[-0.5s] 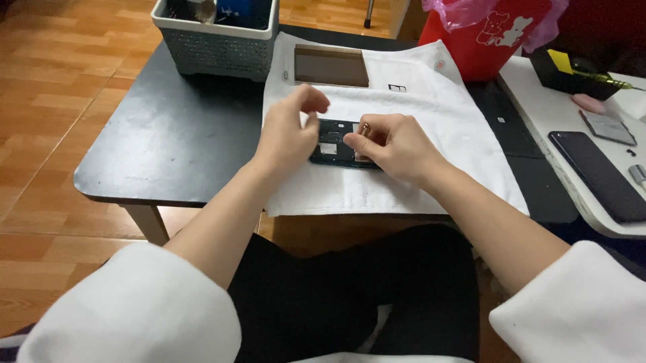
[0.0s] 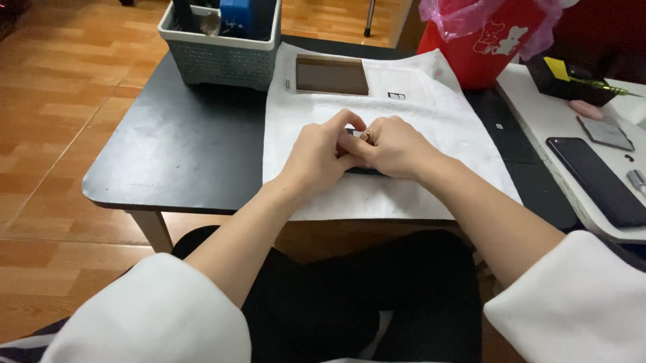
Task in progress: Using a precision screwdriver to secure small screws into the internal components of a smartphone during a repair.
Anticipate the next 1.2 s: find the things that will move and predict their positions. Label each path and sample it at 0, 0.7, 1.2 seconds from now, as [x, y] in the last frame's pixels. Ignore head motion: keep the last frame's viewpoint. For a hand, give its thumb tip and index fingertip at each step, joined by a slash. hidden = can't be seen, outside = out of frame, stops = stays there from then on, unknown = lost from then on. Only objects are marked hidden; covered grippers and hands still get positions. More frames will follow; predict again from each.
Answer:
small metal precision screwdriver: [365, 136] [346, 142] hidden
left hand: [358, 161]/[360, 129] [366, 163]/[365, 114] [358, 153]/[361, 101]
right hand: [341, 140]/[364, 168] [358, 149]/[366, 153] [365, 144]/[367, 148]

